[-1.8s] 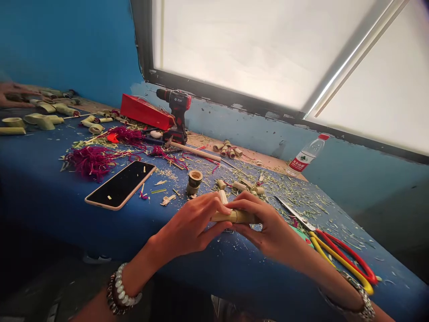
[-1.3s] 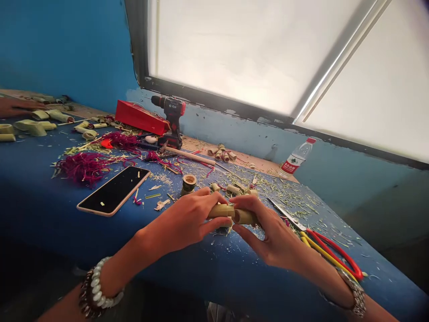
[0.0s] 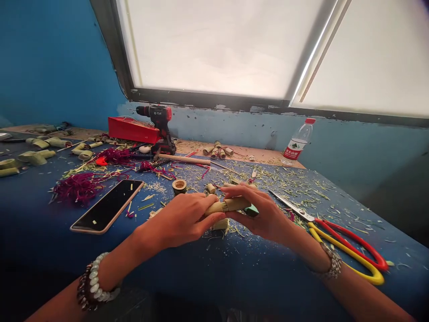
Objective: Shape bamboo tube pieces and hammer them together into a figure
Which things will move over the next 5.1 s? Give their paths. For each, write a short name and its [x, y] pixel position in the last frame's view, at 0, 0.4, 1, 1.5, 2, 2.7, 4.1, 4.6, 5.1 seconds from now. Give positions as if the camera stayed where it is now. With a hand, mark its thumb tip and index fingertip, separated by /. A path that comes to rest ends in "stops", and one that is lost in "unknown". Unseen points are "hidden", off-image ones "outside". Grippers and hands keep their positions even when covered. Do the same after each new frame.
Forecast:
bamboo tube with a carved narrow neck: [214, 209] [213, 212] [213, 219] [212, 221] [212, 222] [212, 223] [217, 219] stops
long plain bamboo tube: [237, 204] [237, 209] [238, 217] [237, 218] [236, 222] [234, 223] [232, 214] [236, 214] [235, 219]
left hand: [225, 216]/[214, 217] [223, 220]/[210, 221] [221, 228]/[212, 227] [220, 231]/[208, 230] [221, 232]/[205, 228] [221, 235]/[207, 226] [222, 229]/[213, 218] stops
right hand: [226, 216]/[223, 198] [227, 221]/[225, 206] [228, 229]/[224, 215] [227, 231]/[220, 214] [227, 230]/[222, 218] [224, 231]/[220, 217] [219, 226]/[226, 230] [221, 225]/[228, 225] [222, 229]/[226, 223]

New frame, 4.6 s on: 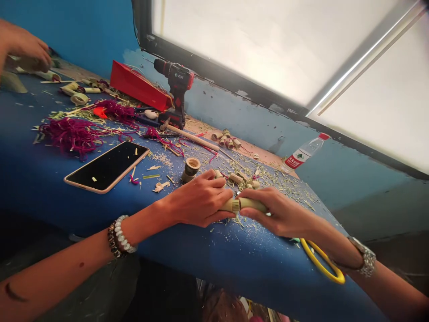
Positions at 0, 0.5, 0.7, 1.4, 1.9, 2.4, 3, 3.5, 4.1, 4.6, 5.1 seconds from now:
bamboo tube with a carved narrow neck: [229, 206] [229, 207] [229, 207] [228, 194] [217, 180] [222, 179] [225, 183] [224, 186] [220, 187] [220, 188] [223, 191]
long plain bamboo tube: [254, 206] [249, 209] [248, 210] [265, 196] [269, 179] [272, 179] [265, 188] [269, 194] [258, 196] [252, 195] [252, 196]
short pale bamboo tube: hidden hidden hidden hidden hidden hidden [251, 180] [248, 185] [239, 189] [239, 190] [241, 192]
left hand: [236, 216]/[223, 202] [232, 214]/[222, 202] [234, 216]/[222, 203] [233, 200]/[222, 194] [224, 186]/[222, 181] [225, 184]/[223, 184] [226, 190]/[231, 177] [229, 192]/[234, 184] [230, 193]/[230, 184] [229, 195]/[235, 186] [230, 195]/[234, 185]
right hand: [238, 212]/[241, 213] [235, 216]/[237, 211] [234, 216]/[236, 212] [251, 194]/[250, 192] [262, 178]/[261, 181] [262, 180]/[259, 177] [250, 187]/[251, 171] [249, 193]/[245, 184] [237, 198]/[244, 188] [244, 201]/[246, 190] [240, 201]/[236, 187]

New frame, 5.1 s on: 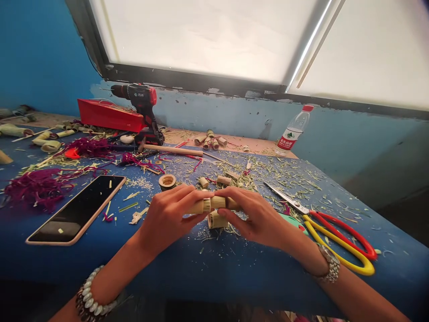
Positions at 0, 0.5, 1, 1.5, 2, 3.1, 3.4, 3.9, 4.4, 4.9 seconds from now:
bamboo tube with a carved narrow neck: [199, 207] [194, 200] [182, 195] [167, 207] [189, 207] [193, 208] [194, 211] [188, 199] [184, 199] [192, 210]
long plain bamboo tube: [233, 204] [235, 203] [235, 200] [235, 197] [235, 193] [233, 200] [235, 200] [263, 170] [250, 179] [233, 190]
small narrow bamboo stub: [204, 182] [204, 182] [204, 182] [207, 188] [213, 195] [215, 198] [217, 200] [214, 185] stops
left hand: [209, 209]/[210, 197] [208, 205]/[211, 192] [193, 193]/[195, 192] [174, 199]/[183, 207] [214, 203]/[217, 189] [212, 204]/[214, 199] [214, 206]/[216, 201] [203, 191]/[206, 190] [197, 192]/[201, 179] [218, 208]/[220, 189]
right hand: [221, 213]/[213, 198] [215, 205]/[213, 205] [243, 165]/[242, 173] [200, 180]/[206, 182] [215, 204]/[210, 192] [225, 207]/[220, 195] [224, 208]/[218, 196] [252, 172]/[255, 172] [239, 188]/[247, 192] [213, 201]/[215, 202]

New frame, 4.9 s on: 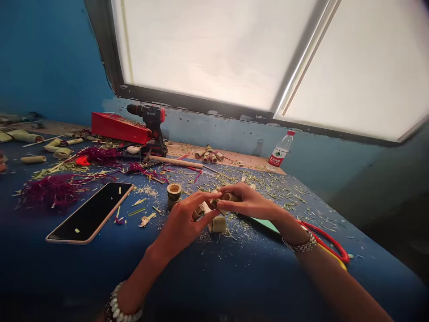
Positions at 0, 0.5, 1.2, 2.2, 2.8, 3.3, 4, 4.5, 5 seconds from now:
bamboo tube with a carved narrow neck: [197, 214] [189, 206] [188, 206] [194, 213] [193, 212] [192, 214] [193, 215] [193, 215] [155, 185]
long plain bamboo tube: [231, 198] [228, 197] [220, 208] [234, 195] [231, 201] [229, 204] [231, 199] [246, 181] [243, 185]
slim dark green bamboo piece: [214, 204] [208, 194] [205, 195] [213, 203] [211, 203] [209, 206] [224, 188] [232, 179] [233, 186]
left hand: [219, 212]/[221, 197] [209, 199]/[203, 192] [208, 200]/[205, 191] [215, 210]/[217, 197] [215, 210]/[213, 198] [215, 211]/[215, 199] [214, 214]/[222, 206] [209, 210]/[203, 193] [170, 188]/[155, 170]
right hand: [216, 205]/[216, 208] [224, 204]/[224, 193] [214, 214]/[216, 201] [228, 202]/[225, 194] [226, 207]/[226, 199] [220, 208]/[223, 201] [220, 202]/[223, 201] [231, 182]/[232, 179] [236, 184]/[238, 183]

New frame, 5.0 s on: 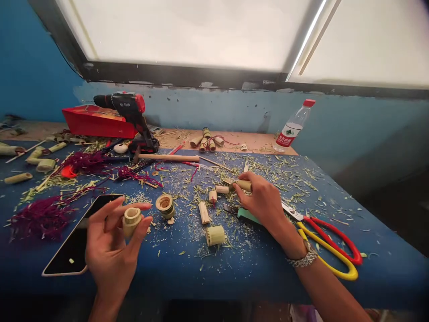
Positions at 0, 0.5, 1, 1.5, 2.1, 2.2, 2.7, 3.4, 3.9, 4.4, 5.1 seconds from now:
bamboo tube with a carved narrow neck: [131, 222] [132, 221] [163, 219] [165, 233] [171, 233] [172, 232] [171, 228] [162, 240] [152, 255] [161, 242] [155, 240]
long plain bamboo tube: [244, 185] [240, 191] [236, 197] [233, 203] stops
slim dark green bamboo piece: [233, 187] [234, 190] [236, 193] stops
flat bamboo slat with a drawn face: [204, 213] [205, 216] [194, 206] [191, 223] [195, 229] [195, 227] [195, 217] [192, 226] [184, 242] [193, 230] [188, 228]
left hand: [152, 219]/[129, 202] [133, 222]/[135, 211] [161, 224]/[167, 211] [171, 238]/[174, 224] [178, 238]/[182, 224] [178, 236]/[183, 225] [175, 231]/[177, 220] [179, 233]/[177, 243] [172, 243]/[173, 244] [183, 243]/[182, 231] [177, 239]/[176, 228]
right hand: [236, 186]/[238, 183] [196, 211]/[203, 210] [187, 212]/[175, 199] [185, 231]/[177, 220] [195, 228]/[183, 231] [193, 227]/[184, 230] [185, 218]/[182, 222] [190, 231]/[184, 234] [183, 235]/[177, 239] [189, 233]/[184, 236] [193, 232]/[182, 224]

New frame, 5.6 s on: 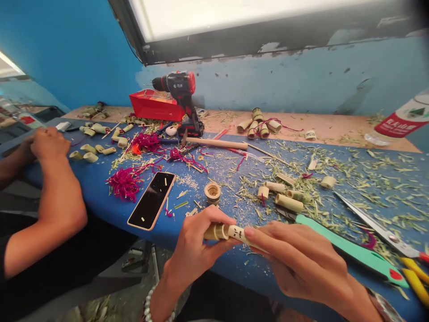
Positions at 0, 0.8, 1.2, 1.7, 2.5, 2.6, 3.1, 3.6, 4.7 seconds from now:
bamboo tube with a carved narrow neck: [215, 232] [220, 231] [210, 233] [217, 238] [190, 253] [189, 254] [191, 268] [188, 235] [193, 221]
flat bamboo slat with a drawn face: [241, 234] [245, 234] [234, 233] [239, 236] [214, 244] [213, 244] [212, 261] [204, 224] [205, 213]
left hand: [238, 238]/[233, 226] [241, 246]/[232, 225] [227, 240]/[223, 229] [237, 246]/[230, 235] [202, 250]/[202, 246] [201, 256]/[199, 249] [207, 275]/[205, 262] [204, 233]/[209, 232] [199, 220]/[203, 222]
right hand: [267, 249]/[245, 234] [253, 242]/[239, 229] [246, 239]/[239, 233] [246, 242]/[252, 249] [216, 250]/[227, 246] [214, 253]/[227, 253] [213, 266]/[226, 271] [278, 228]/[275, 226] [264, 205]/[254, 198]

